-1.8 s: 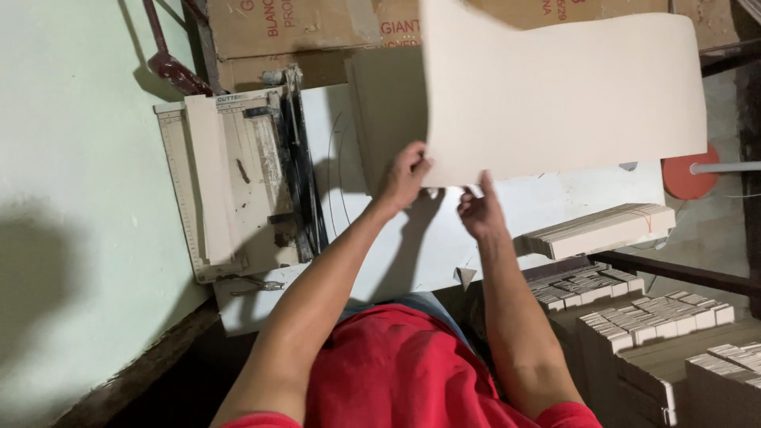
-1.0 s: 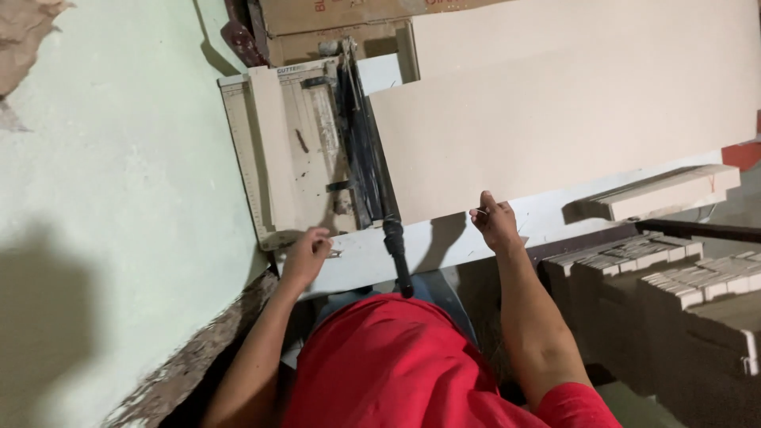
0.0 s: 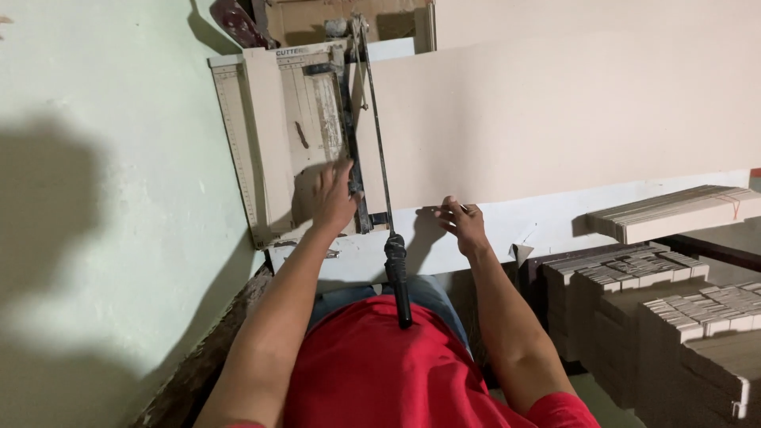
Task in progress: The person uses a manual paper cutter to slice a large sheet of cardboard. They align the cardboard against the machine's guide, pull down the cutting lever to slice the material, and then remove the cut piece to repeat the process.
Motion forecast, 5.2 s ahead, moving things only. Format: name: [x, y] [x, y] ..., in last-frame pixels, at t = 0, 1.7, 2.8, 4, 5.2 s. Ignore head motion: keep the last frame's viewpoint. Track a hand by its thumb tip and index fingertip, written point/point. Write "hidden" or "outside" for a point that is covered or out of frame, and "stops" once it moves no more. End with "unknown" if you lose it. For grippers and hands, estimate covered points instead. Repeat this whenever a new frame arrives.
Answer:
narrow cardboard strip: hidden [368, 136] [269, 129] stops
left hand: [361, 191]/[350, 162] [396, 190]/[391, 192] [291, 178]/[291, 177] [367, 189]/[357, 147] [364, 189]/[357, 139]
right hand: [448, 195]/[443, 206] [414, 194]/[415, 180] [402, 204]/[402, 194] [446, 201]/[446, 200] [383, 258]/[395, 229]

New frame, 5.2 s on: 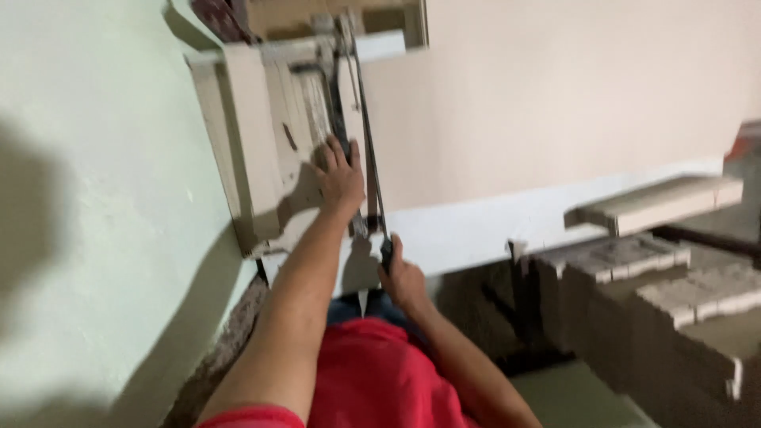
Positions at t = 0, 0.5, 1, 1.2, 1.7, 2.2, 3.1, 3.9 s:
large beige cardboard sheet: [545, 119] [545, 119] [574, 122] [576, 115] [558, 124] [545, 120] [557, 125] [557, 131]
black-handled paper cutter lever: [380, 208] [387, 221] [385, 218] [385, 218] [385, 218] [385, 218] [389, 224] [387, 217]
narrow cardboard strip: [353, 125] [355, 128] [323, 156] [270, 139] [253, 134] [249, 128] [249, 128] hidden
narrow cardboard strip: hidden hidden hidden hidden hidden hidden [356, 130] [256, 131]
left hand: [359, 192]/[350, 141] [374, 175]/[366, 160] [338, 228]/[338, 231] [292, 217]/[294, 222] [296, 190]/[304, 185] [363, 186]/[348, 133] [367, 176]/[366, 144] [301, 186]/[300, 176]
right hand: [382, 261]/[393, 231] [390, 264]/[404, 232] [448, 197]/[467, 200] [459, 190]/[462, 192] [433, 200]/[433, 200] [427, 197]/[425, 203] [400, 268]/[412, 230] [460, 207]/[461, 214]

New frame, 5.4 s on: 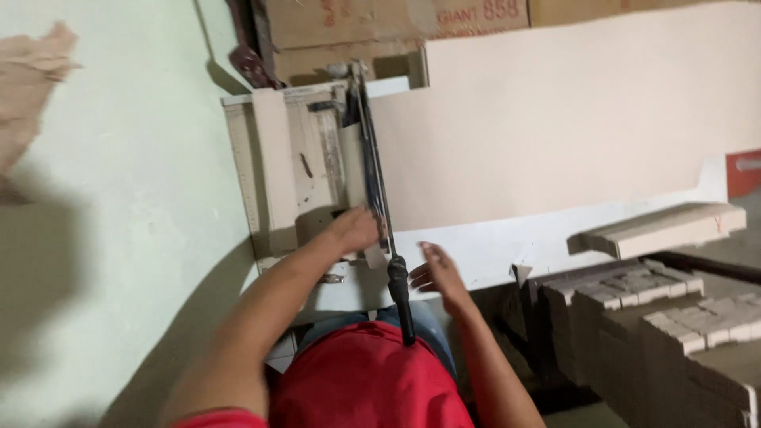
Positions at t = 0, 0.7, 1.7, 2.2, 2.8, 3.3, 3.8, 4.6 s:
large beige cardboard sheet: [537, 151] [526, 165] [518, 143] [518, 143] [537, 148] [519, 155] stops
narrow cardboard strip: [358, 190] [275, 151] [275, 151] [275, 151] hidden hidden hidden hidden
narrow cardboard strip: hidden hidden hidden [361, 147] [284, 159] [275, 156] stops
left hand: [370, 225]/[365, 228] [338, 212]/[338, 194] [368, 215]/[354, 173] [367, 214]/[364, 166] [325, 224]/[328, 226] [336, 214]/[338, 195] [372, 213]/[353, 167] [375, 214]/[380, 188]
right hand: [426, 242]/[421, 243] [443, 234]/[442, 238] [383, 267]/[400, 241] [385, 286]/[404, 249] [460, 214]/[466, 224] [436, 224]/[433, 232] [410, 233]/[411, 235] [420, 265]/[415, 243]

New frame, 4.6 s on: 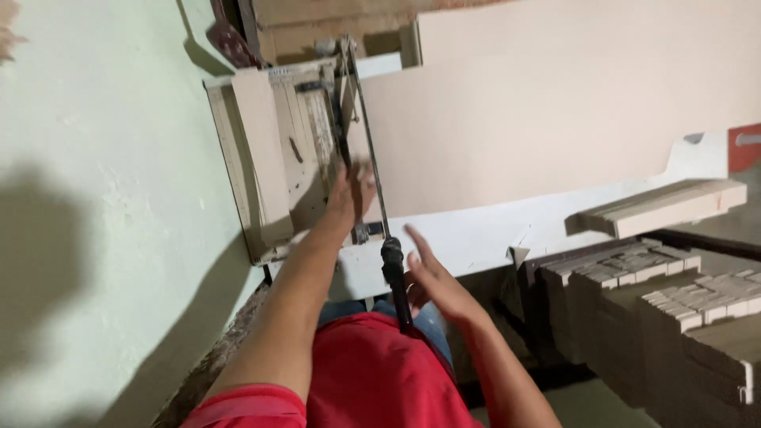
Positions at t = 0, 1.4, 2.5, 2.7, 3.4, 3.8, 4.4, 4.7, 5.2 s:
large beige cardboard sheet: [521, 136] [521, 136] [521, 136] [521, 136] [499, 138] [503, 134] [503, 134] [503, 134] [512, 141]
narrow cardboard strip: [358, 145] [259, 147] [259, 147] [259, 147] hidden hidden hidden hidden hidden
narrow cardboard strip: hidden hidden [355, 149] [318, 160] [260, 146] [260, 146] [260, 146] [260, 146] hidden
narrow cardboard strip: hidden hidden hidden hidden hidden hidden [356, 147] [357, 146] [269, 152]
left hand: [368, 200]/[372, 173] [360, 201]/[353, 155] [377, 195]/[380, 195] [349, 232]/[341, 237] [350, 196]/[351, 163] [376, 208]/[351, 155] [361, 204]/[352, 154] [369, 204]/[371, 189] [299, 210]/[296, 205]
right hand: [414, 252]/[410, 229] [390, 240]/[399, 223] [404, 238]/[401, 229] [438, 215]/[436, 223] [432, 210]/[431, 212] [404, 220]/[408, 226] [384, 272]/[396, 238] [426, 234]/[407, 224] [468, 203]/[465, 215]

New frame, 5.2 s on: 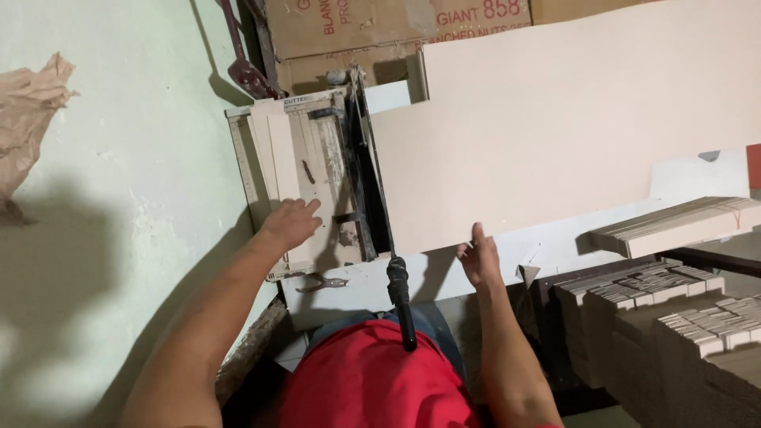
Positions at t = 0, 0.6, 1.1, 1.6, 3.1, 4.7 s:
large beige cardboard sheet: [516, 164] [495, 151] [495, 151] [495, 151] [484, 159] [493, 152]
narrow cardboard strip: hidden hidden [362, 156] [367, 172] [274, 167] [274, 167]
left hand: [311, 230]/[308, 225] [371, 216]/[356, 173] [369, 219]/[362, 170] [371, 197]/[385, 193] [372, 214]/[361, 169] [358, 247]/[355, 242]
right hand: [474, 223]/[472, 235] [421, 226]/[422, 237] [392, 289]/[399, 255] [410, 277]/[406, 253] [446, 224]/[447, 226] [461, 220]/[472, 230]

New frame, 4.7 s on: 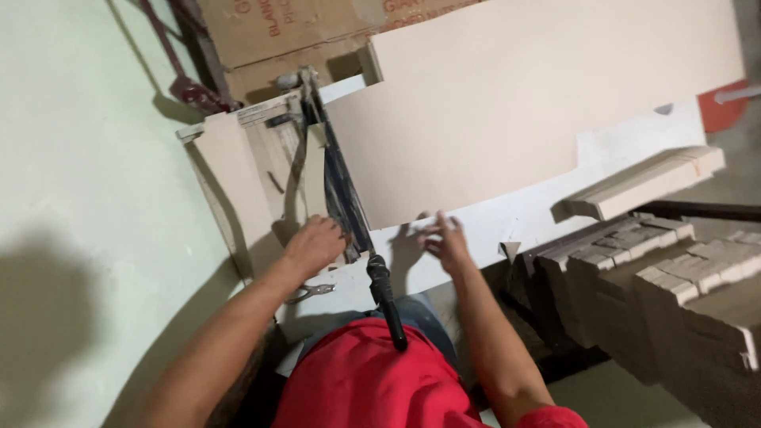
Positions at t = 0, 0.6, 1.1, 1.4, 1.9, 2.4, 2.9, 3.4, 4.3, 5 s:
large beige cardboard sheet: [459, 138] [448, 150] [444, 147] [438, 143] [449, 141] [449, 141] [449, 141] [449, 141] [601, 110] [548, 124]
narrow cardboard strip: [315, 184] [239, 180] [239, 179] [239, 179] [239, 179] [239, 179] hidden hidden hidden hidden
narrow cardboard strip: hidden hidden hidden hidden hidden [338, 167] [258, 179] [242, 186] [252, 199] [252, 199]
left hand: [338, 252]/[335, 247] [260, 239]/[265, 244] [293, 225]/[293, 218] [351, 214]/[332, 170] [346, 215]/[331, 169] [336, 190]/[343, 188] [307, 243]/[308, 241] [286, 242]/[278, 219] [344, 345]/[330, 334] [359, 348]/[343, 338]
right hand: [437, 210]/[450, 217] [427, 218]/[426, 222] [422, 214]/[423, 219] [419, 212]/[420, 222] [373, 296]/[387, 256] [390, 263]/[389, 247] [357, 257]/[358, 240] [420, 270]/[423, 262] [647, 158]/[636, 171] [613, 48]/[610, 48]

